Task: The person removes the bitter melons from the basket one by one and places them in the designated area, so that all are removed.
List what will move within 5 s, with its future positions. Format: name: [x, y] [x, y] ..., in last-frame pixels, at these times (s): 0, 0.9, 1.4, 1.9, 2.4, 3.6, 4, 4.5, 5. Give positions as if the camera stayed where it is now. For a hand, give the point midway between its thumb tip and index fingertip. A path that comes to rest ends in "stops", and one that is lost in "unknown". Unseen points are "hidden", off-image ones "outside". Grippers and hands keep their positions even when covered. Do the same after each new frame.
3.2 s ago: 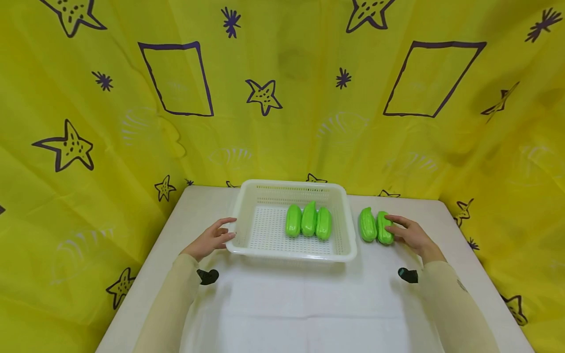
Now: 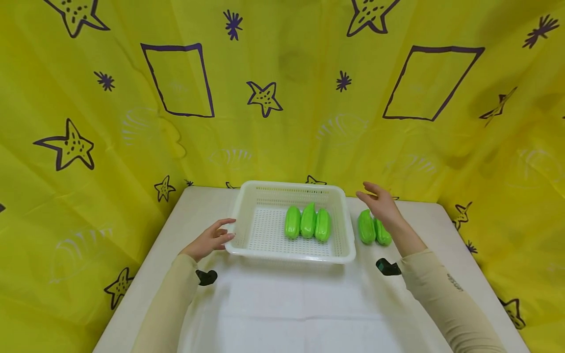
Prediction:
right hand: [365, 187] [332, 188] [319, 192] [308, 194] [304, 200] [296, 209] [295, 210] stops

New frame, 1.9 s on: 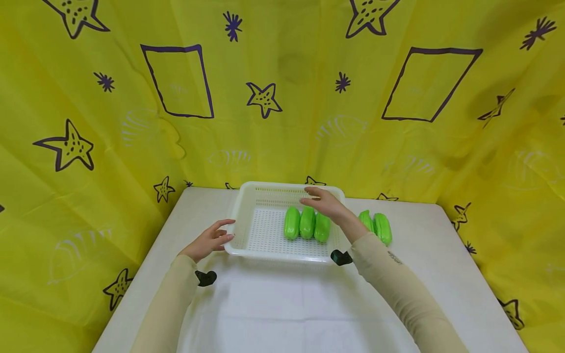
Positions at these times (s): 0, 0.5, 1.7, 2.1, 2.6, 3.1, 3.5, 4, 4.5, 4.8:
right hand: [307, 195] [303, 200] [295, 209] [294, 211] [293, 212] [290, 212] [287, 215] [286, 217] stops

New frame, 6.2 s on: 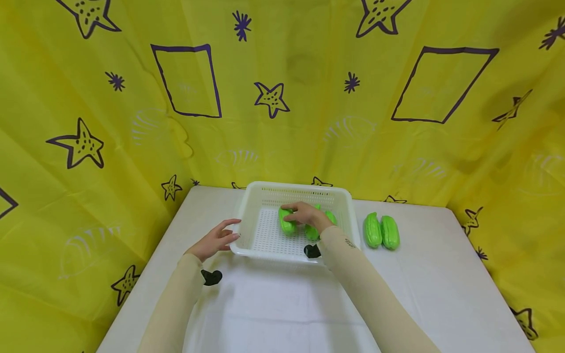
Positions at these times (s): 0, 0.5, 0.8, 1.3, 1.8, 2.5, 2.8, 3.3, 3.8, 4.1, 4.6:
green bitter melon: [287, 221] [285, 217] [285, 216] [289, 207] [295, 203] [329, 201] [343, 203] [365, 206] [398, 216] [411, 225] [412, 237]
right hand: [286, 215] [284, 210] [284, 209] [288, 202] [296, 197] [333, 193] [348, 196] [372, 199] [406, 208] [418, 216] [417, 228]

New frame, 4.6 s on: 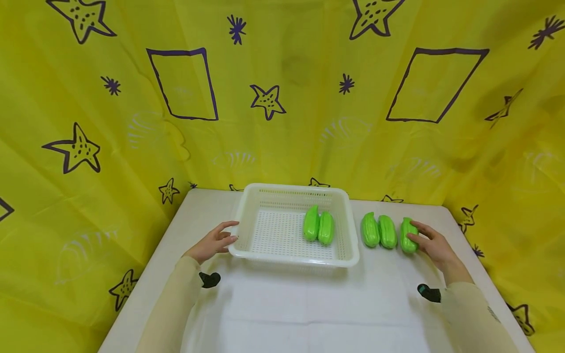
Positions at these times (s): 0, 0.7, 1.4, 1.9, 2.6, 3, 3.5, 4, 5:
right hand: [414, 227] [409, 227] [410, 227] [411, 225] [422, 217] [419, 210] [394, 194] [379, 188] [360, 185]

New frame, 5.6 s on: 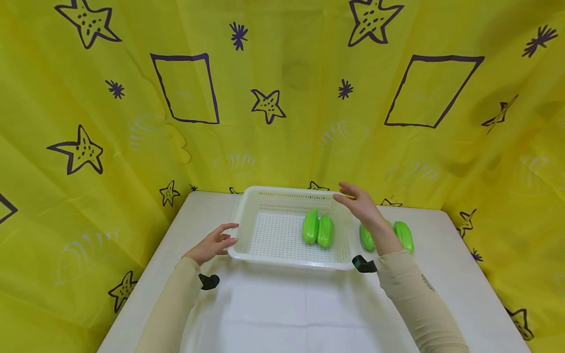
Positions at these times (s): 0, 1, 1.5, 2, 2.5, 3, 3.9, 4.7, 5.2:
right hand: [341, 190] [321, 199] [315, 204] [312, 208] [309, 210] [307, 210] [306, 210] [303, 214] [299, 217]

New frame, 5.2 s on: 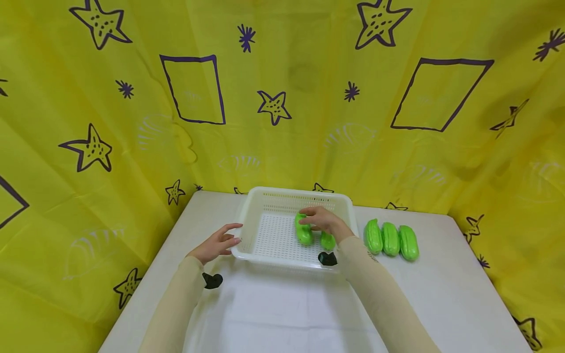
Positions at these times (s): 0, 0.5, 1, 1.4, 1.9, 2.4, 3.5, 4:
green bitter melon: [303, 229] [301, 230] [302, 229] [300, 229] [299, 229] [298, 228] [297, 221] [297, 219]

